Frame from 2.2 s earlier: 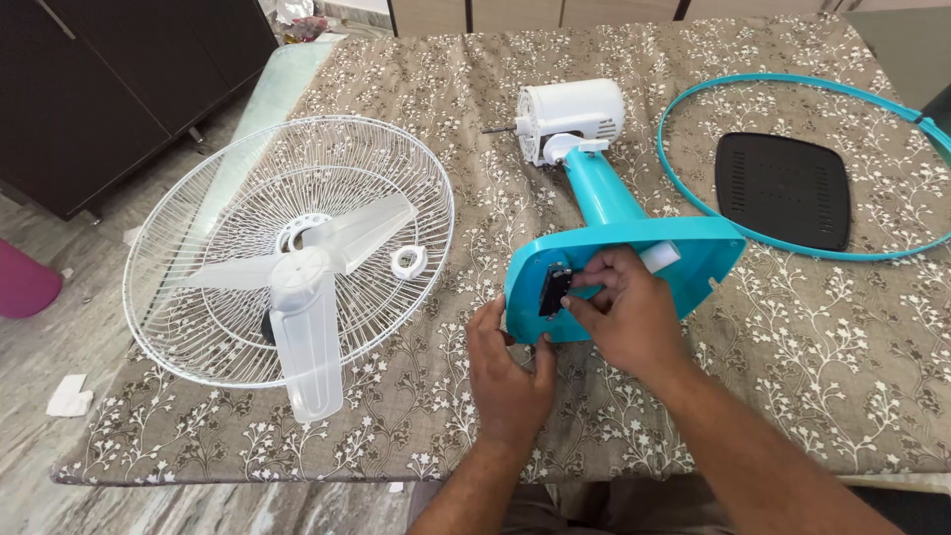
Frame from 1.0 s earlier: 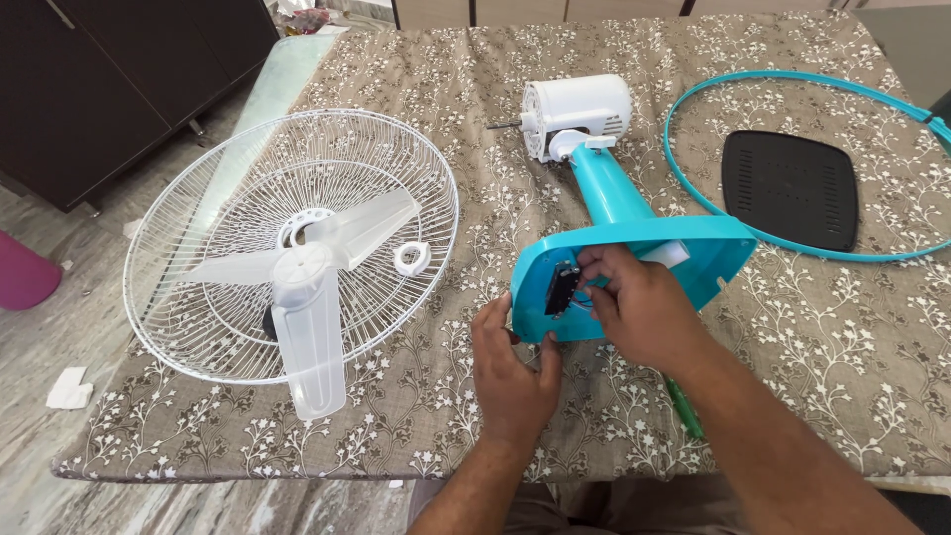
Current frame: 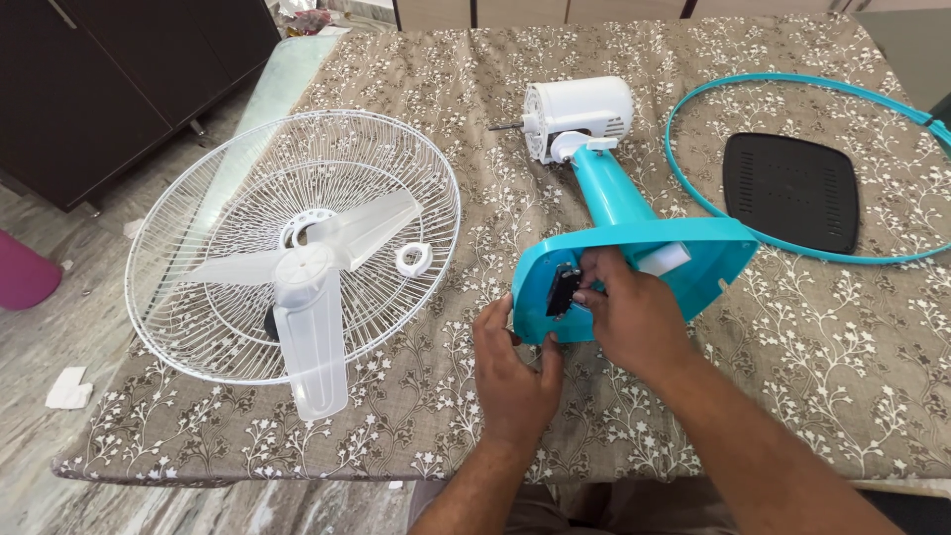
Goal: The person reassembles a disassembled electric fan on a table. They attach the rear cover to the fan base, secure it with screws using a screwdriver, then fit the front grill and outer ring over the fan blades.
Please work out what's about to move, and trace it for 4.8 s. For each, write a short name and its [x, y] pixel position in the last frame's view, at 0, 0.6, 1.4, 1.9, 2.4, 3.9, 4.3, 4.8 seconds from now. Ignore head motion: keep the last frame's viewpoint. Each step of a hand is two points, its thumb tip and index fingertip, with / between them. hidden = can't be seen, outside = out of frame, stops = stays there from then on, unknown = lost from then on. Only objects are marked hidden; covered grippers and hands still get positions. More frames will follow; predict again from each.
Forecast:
right hand: [578, 294]/[588, 260] [588, 293]/[598, 264] [580, 301]/[583, 292] [579, 296]/[580, 287] [577, 296]/[576, 289] [584, 296]/[591, 269] [580, 294]/[607, 266] [582, 302]/[603, 265]

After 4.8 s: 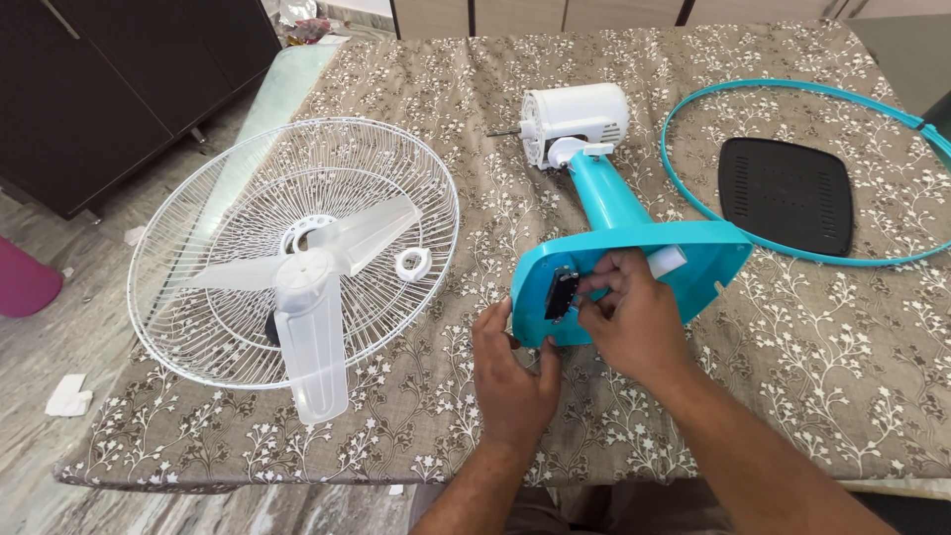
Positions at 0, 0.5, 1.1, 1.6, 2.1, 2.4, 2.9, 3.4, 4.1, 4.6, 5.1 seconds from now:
black base cover plate: [786, 196] [786, 196] [786, 196] [786, 196] [786, 196] [777, 186] [779, 190] [796, 168] [809, 248] [813, 273] [802, 274]
left hand: [546, 339]/[505, 299] [543, 341]/[501, 301] [478, 325]/[496, 344] [477, 286]/[473, 286] [485, 286]/[480, 285] [487, 287]/[482, 287] [487, 288]/[481, 288] [477, 294]/[470, 291] [449, 328]/[439, 324] [472, 358]/[463, 352] [492, 368]/[482, 364]
right hand: [581, 304]/[601, 267] [601, 301]/[611, 274] [776, 291]/[798, 271] [753, 230]/[762, 226] [705, 208]/[744, 203] [713, 210]/[724, 211] [716, 207]/[736, 214] [799, 204]/[823, 199] [776, 321]/[797, 310] [774, 321]/[794, 344] [805, 316]/[919, 323]

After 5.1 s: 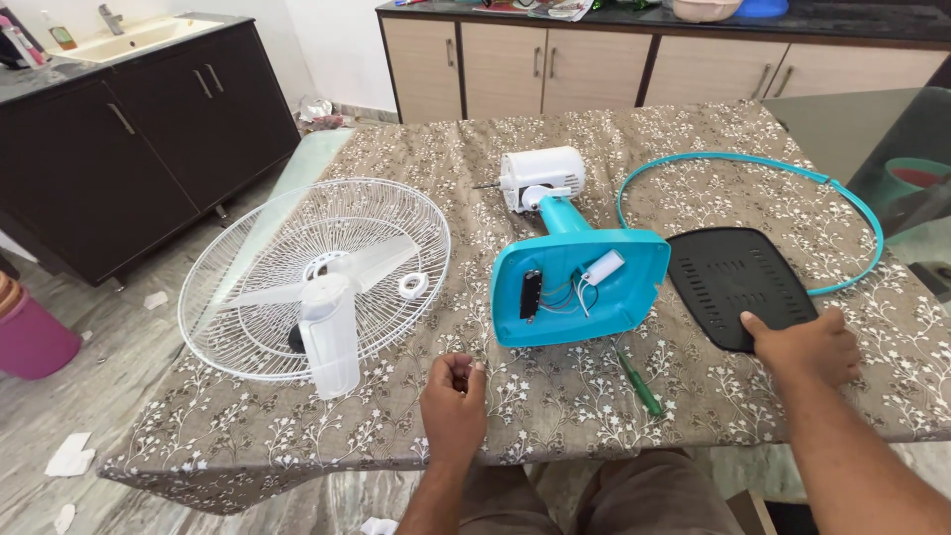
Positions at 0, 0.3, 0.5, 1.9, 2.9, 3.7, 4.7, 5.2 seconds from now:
black base cover plate: [739, 287] [749, 288] [745, 289] [659, 488] [586, 293] [577, 296] [577, 295] [586, 295]
left hand: [479, 365]/[471, 364] [478, 366]/[473, 367] [479, 366]/[474, 366] [555, 440]/[498, 361] [498, 320]/[484, 295] [500, 323]/[489, 321] [498, 315]/[482, 310] [512, 294]/[498, 282]
right hand: [747, 322]/[838, 321] [775, 313]/[811, 337] [797, 308]/[790, 310] [698, 447]/[630, 413] [655, 299]/[676, 283] [648, 297]/[659, 285] [645, 296]/[653, 281] [654, 290]/[644, 275]

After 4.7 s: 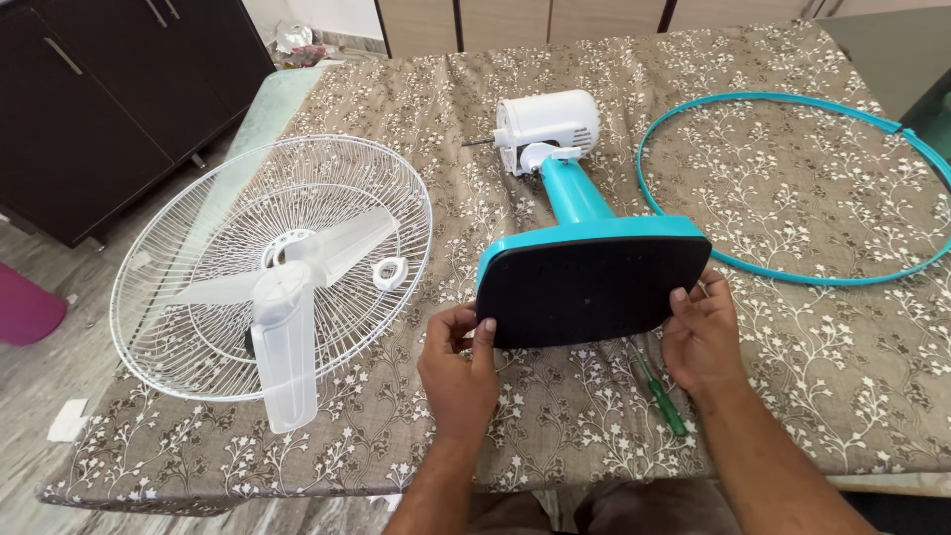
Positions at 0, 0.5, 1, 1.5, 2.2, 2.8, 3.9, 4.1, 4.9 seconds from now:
teal fan body with white motor: [587, 221] [596, 219] [597, 221] [596, 221] [596, 220] [589, 170] [587, 204] [591, 220] [592, 221]
black base cover plate: [590, 291] [601, 290] [602, 289] [600, 291] [600, 291] [606, 253] [597, 277] [597, 293] [599, 293]
left hand: [491, 320]/[472, 312] [508, 301]/[493, 277] [530, 289]/[502, 266] [529, 265]/[513, 250] [538, 339]/[511, 306] [534, 303]/[507, 274] [526, 322]/[488, 296] [523, 328]/[484, 299] [528, 248]/[520, 248]
right hand: [672, 290]/[683, 272] [684, 282]/[672, 262] [689, 283]/[667, 264] [679, 287]/[666, 260] [683, 281]/[667, 261] [659, 280]/[652, 256] [625, 306]/[660, 277] [645, 299]/[669, 266] [683, 241]/[679, 227]

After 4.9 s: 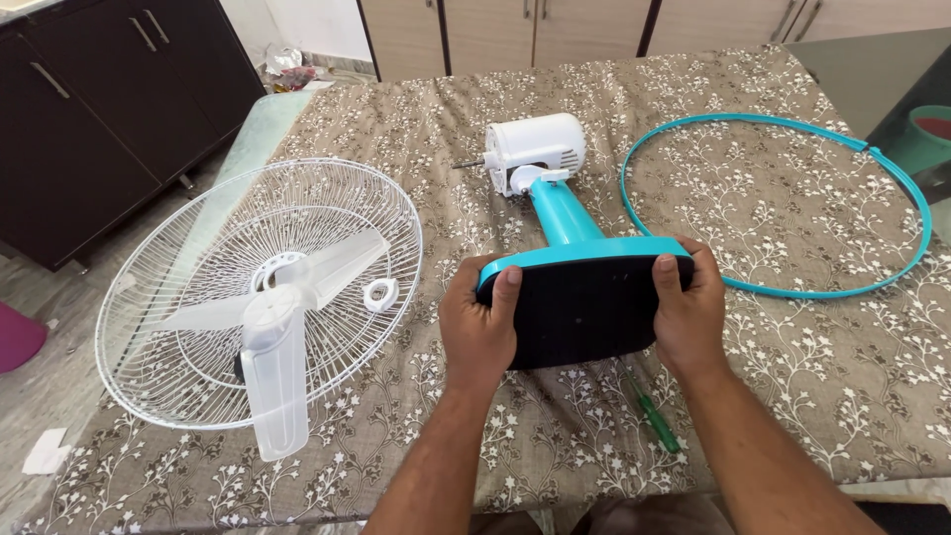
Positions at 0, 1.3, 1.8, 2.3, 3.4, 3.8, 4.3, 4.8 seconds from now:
green-handled screwdriver: [651, 412] [651, 412] [651, 412] [651, 412] [651, 412] [651, 412] [651, 412] [653, 382]
small metal screw: hidden hidden hidden [413, 372] [502, 370] [501, 369] [501, 368] hidden
left hand: [515, 269]/[508, 268] [524, 341]/[493, 315] [490, 338]/[440, 290] [418, 377]/[413, 353] [480, 366]/[466, 318] [488, 365]/[482, 317] [494, 371]/[483, 321] [505, 377]/[500, 328]
right hand: [666, 257]/[662, 243] [642, 307]/[636, 282] [713, 285]/[671, 271] [529, 386]/[536, 384] [504, 370]/[509, 363] [508, 365]/[519, 361] [509, 366]/[524, 363] [640, 392]/[673, 383]

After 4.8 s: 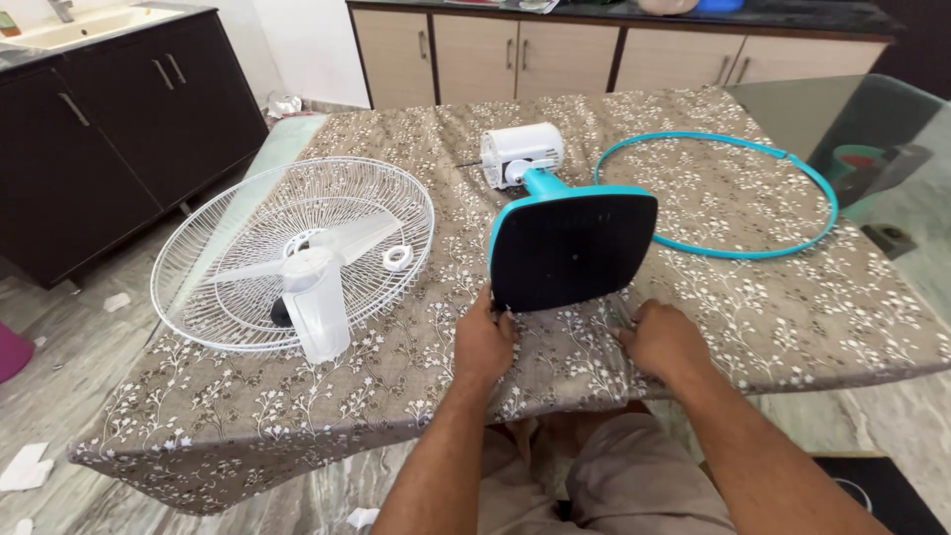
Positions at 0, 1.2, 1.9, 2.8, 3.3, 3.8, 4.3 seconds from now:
green-handled screwdriver: [624, 322] [538, 341] [536, 339] [530, 344] [528, 338] stops
right hand: [614, 335]/[640, 328] [534, 344]/[533, 343] [535, 339]/[529, 344] [534, 327]/[518, 346] [530, 327]/[513, 345] stops

